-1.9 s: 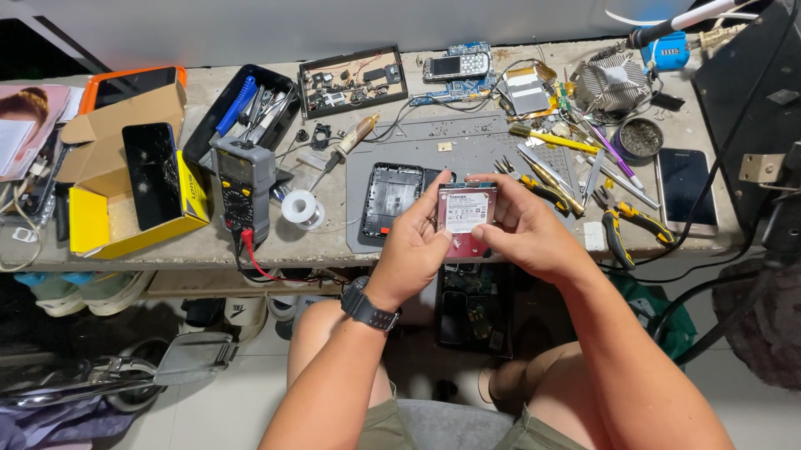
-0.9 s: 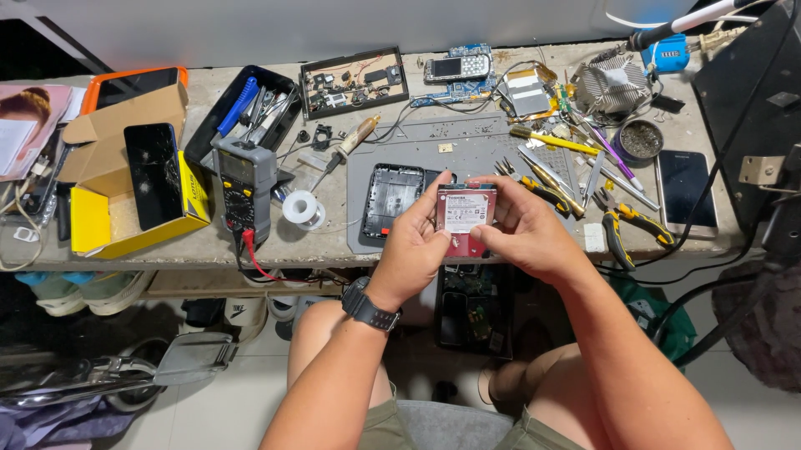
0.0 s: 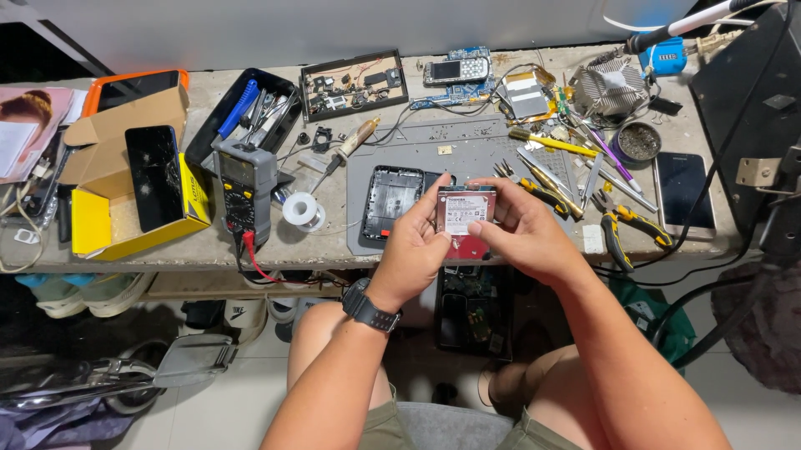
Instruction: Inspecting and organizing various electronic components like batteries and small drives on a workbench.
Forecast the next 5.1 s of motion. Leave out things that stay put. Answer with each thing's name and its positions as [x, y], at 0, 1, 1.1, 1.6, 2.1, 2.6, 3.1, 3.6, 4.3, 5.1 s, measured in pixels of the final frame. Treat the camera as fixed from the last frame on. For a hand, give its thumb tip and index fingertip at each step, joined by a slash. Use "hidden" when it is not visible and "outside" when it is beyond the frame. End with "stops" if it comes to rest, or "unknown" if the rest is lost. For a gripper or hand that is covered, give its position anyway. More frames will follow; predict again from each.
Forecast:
2.5-inch hard drive with white label: [466, 224] [469, 226] [469, 226] [470, 226] [481, 227] [497, 228] [494, 227] [483, 222] [457, 225] [460, 216]
left hand: [446, 235]/[449, 171] [448, 239]/[451, 176] [448, 239]/[450, 177] [449, 239]/[452, 177] [460, 241]/[463, 178] [474, 241]/[482, 179] [476, 240]/[482, 175] [472, 226]/[469, 173] [450, 228]/[446, 178] [454, 231]/[459, 192]
right hand: [472, 227]/[471, 184] [471, 231]/[472, 186] [471, 232]/[472, 186] [473, 232]/[474, 187] [483, 234]/[484, 187] [500, 237]/[499, 188] [502, 236]/[498, 186] [492, 222]/[483, 179] [480, 200]/[463, 188] [480, 205]/[464, 190]

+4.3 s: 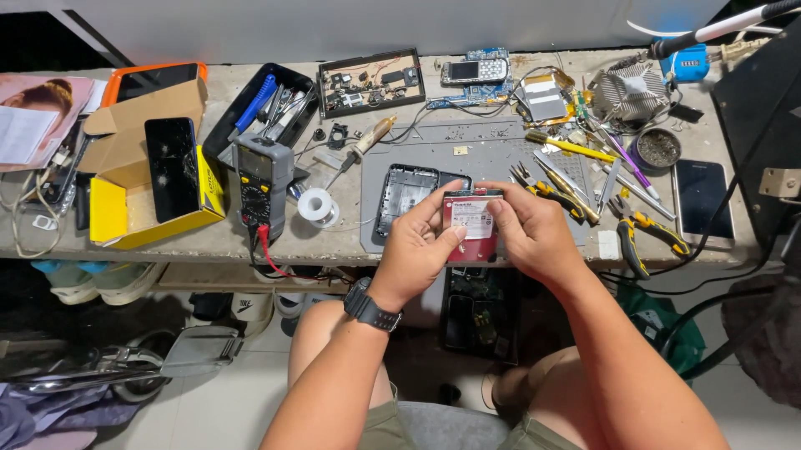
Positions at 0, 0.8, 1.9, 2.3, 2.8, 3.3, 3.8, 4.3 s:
2.5-inch hard drive with white label: [471, 226] [475, 217] [469, 208] [448, 216] [448, 228] [445, 231] [448, 228] [465, 223]
left hand: [464, 229]/[462, 179] [467, 232]/[474, 193] [478, 239]/[469, 194] [445, 247]/[457, 207] [432, 255]/[458, 218] [426, 250]/[455, 222] [430, 254]/[456, 224] [454, 259]/[460, 220]
right hand: [495, 202]/[478, 189] [495, 207]/[479, 192] [490, 212]/[491, 196] [503, 200]/[479, 208] [489, 211]/[479, 220] [487, 216]/[478, 222] [488, 211]/[478, 219] [491, 209]/[483, 215]

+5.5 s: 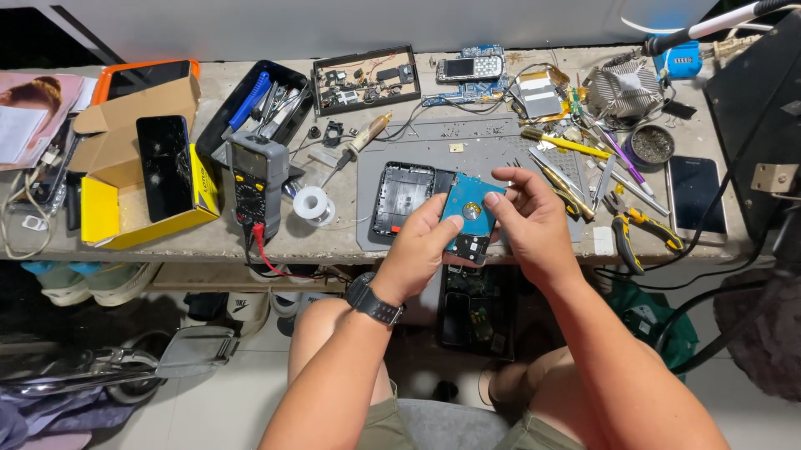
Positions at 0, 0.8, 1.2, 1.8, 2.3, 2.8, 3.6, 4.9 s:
2.5-inch hard drive with white label: [471, 219] [475, 201] [482, 202] [473, 192] [423, 181] [415, 186] [387, 218] [487, 179]
left hand: [460, 216]/[472, 201] [468, 216]/[475, 193] [476, 205]/[481, 190] [469, 194]/[469, 191] [420, 188]/[418, 165] [395, 183]/[414, 165] [389, 281]/[449, 171] [440, 188]/[464, 177]
right hand: [489, 197]/[495, 175] [506, 189]/[500, 177] [499, 198]/[491, 180] [512, 185]/[492, 171] [464, 204]/[443, 192] [453, 211]/[436, 203] [394, 270]/[399, 239] [489, 218]/[492, 172]

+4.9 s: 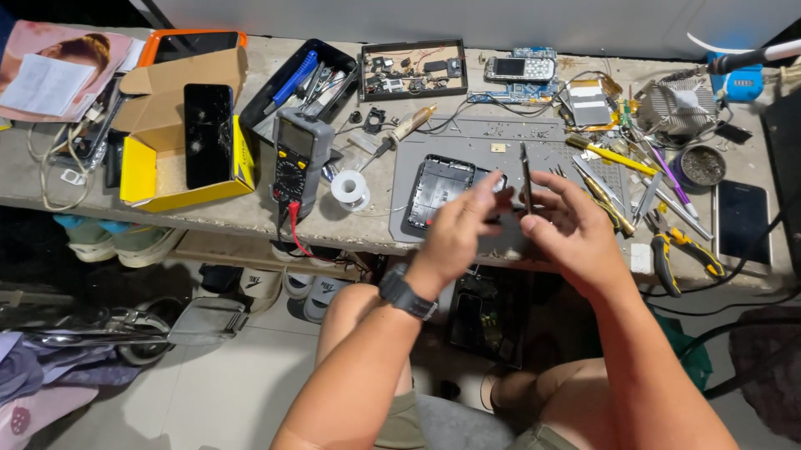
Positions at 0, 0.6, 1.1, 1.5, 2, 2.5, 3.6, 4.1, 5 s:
2.5-inch hard drive with white label: [527, 181] [553, 167] [612, 147] [610, 149] [576, 160] [554, 161] [444, 186] [454, 198] [499, 221]
black drive enclosure shell with red tab: [438, 193] [448, 195] [452, 190] [465, 185] [470, 187] [454, 194] hidden [476, 173] [476, 173]
small black rubber bumper: [516, 210] [516, 210] [516, 210] [516, 210] [516, 210] [516, 210] hidden [520, 210] [559, 195]
left hand: [482, 185]/[505, 177] [422, 184]/[410, 170] [411, 177]/[416, 171] [425, 171]/[430, 167] [444, 184]/[442, 164] [432, 189]/[411, 165] [404, 164]/[463, 162] [431, 183]/[470, 174] [531, 254]/[504, 178]
right hand: [525, 221]/[533, 175] [604, 180]/[550, 179] [654, 165]/[598, 154] [649, 167]/[594, 154] [618, 178]/[575, 168] [595, 181]/[555, 173] [443, 236]/[458, 189] [516, 216]/[516, 203] [566, 195]/[561, 178]

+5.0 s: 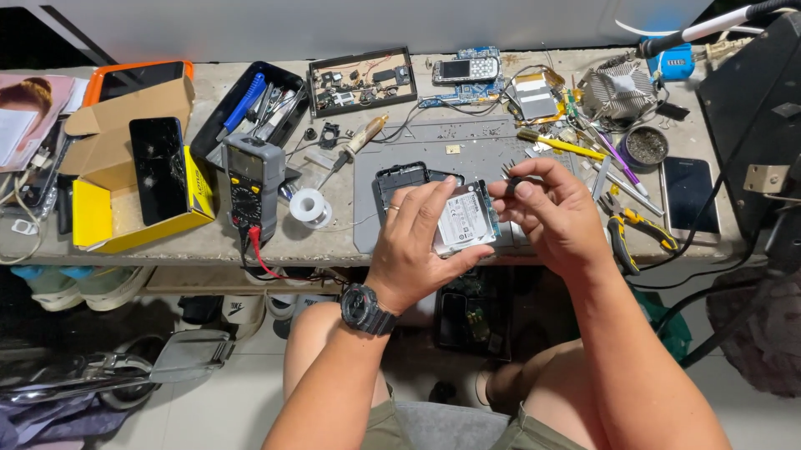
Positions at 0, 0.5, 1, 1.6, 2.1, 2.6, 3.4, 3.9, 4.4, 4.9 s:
2.5-inch hard drive with white label: [456, 220] [464, 228] [466, 231] [469, 232] [467, 234] [465, 234] [434, 206] stops
small black rubber bumper: [513, 188] [514, 184] [511, 194] [504, 197] [498, 200] [503, 196] [480, 208] [476, 210] stops
left hand: [490, 249]/[453, 179] [495, 256]/[463, 186] [496, 260]/[468, 187] [496, 259]/[473, 189] [497, 261]/[477, 190] [494, 261]/[474, 188] [469, 224]/[421, 168] [469, 224]/[421, 167] [470, 226]/[421, 168] [466, 220]/[417, 167]
right hand: [521, 187]/[515, 170] [531, 181]/[522, 174] [524, 189]/[517, 179] [514, 192]/[512, 184] [506, 196]/[504, 192] [513, 193]/[511, 182] [487, 217]/[489, 191] [485, 222]/[487, 199] [480, 223]/[479, 209] [477, 213]/[476, 200]

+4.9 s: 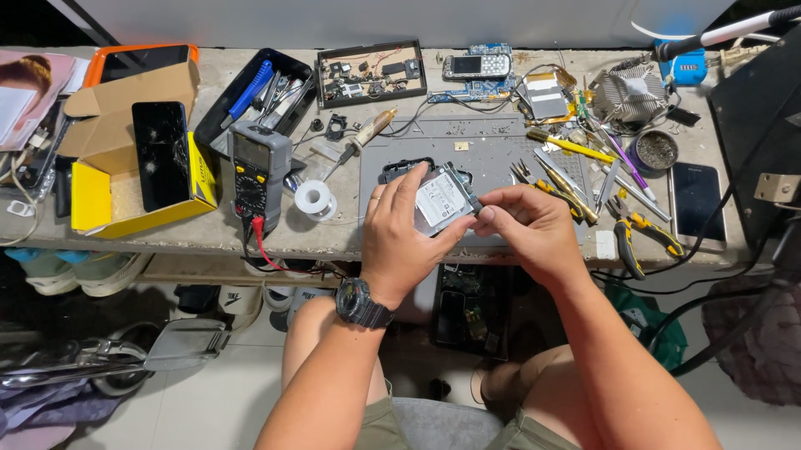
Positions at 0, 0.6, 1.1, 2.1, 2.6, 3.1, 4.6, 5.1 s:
2.5-inch hard drive with white label: [439, 200] [440, 201] [435, 200] [438, 202] [438, 202] [444, 204] [465, 234] [469, 235]
small black rubber bumper: [478, 207] [481, 202] [486, 203] [486, 200] [481, 202] [484, 205] [496, 204] [497, 202]
left hand: [473, 219]/[426, 163] [475, 218]/[424, 163] [470, 215]/[421, 161] [473, 218]/[424, 163] [472, 218]/[423, 162] [475, 222]/[428, 164] [496, 263]/[480, 184] [497, 265]/[479, 181]
right hand: [483, 212]/[483, 199] [489, 205]/[485, 195] [496, 200]/[491, 196] [495, 204]/[483, 190] [490, 208]/[482, 193] [494, 204]/[489, 190] [503, 203]/[501, 199] [501, 205]/[500, 197]

